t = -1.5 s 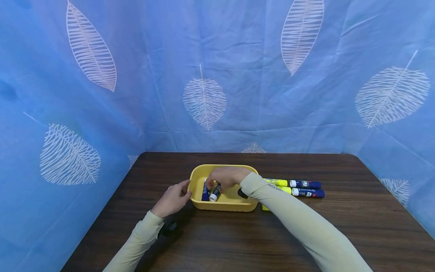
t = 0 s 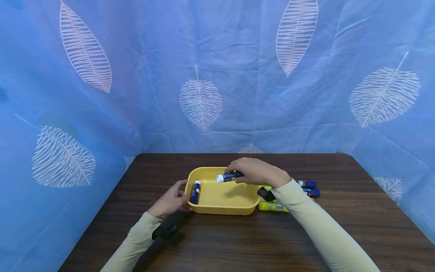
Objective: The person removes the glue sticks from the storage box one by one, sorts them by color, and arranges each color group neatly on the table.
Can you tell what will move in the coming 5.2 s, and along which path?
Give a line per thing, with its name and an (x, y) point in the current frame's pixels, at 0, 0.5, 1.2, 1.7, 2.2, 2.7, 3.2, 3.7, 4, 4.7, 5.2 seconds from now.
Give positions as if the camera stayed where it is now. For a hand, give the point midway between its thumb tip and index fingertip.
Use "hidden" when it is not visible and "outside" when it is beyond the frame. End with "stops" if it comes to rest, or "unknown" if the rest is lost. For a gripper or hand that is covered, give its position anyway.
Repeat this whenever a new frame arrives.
blue glue stick with white end: (230, 176) (269, 183) (309, 188) (305, 197) (305, 199) stops
right hand: (238, 179) (275, 184) (315, 191) (314, 199) (314, 200) (313, 201) (313, 201) (314, 201) (314, 201) (312, 198) (288, 186)

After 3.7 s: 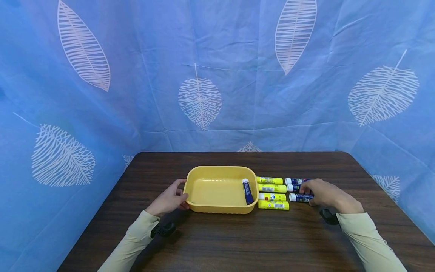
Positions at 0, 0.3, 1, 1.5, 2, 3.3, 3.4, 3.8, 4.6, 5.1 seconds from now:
blue glue stick with white end: (247, 191) (247, 191) (247, 191) (247, 191) (247, 191) (240, 192) (239, 192) (236, 193) (237, 179) (251, 172)
right hand: (312, 199) (313, 199) (310, 196) (287, 184) (262, 178) (250, 193) (249, 195) (245, 196) (245, 181) (258, 172)

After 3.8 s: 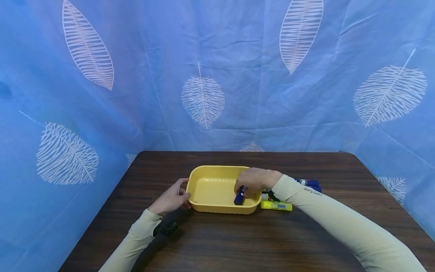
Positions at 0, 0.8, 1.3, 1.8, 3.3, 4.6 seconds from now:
blue glue stick with white end: (241, 194) (241, 180) (254, 173) (278, 180) (315, 206) (310, 209)
right hand: (248, 196) (248, 181) (261, 173) (288, 180) (320, 208) (318, 212)

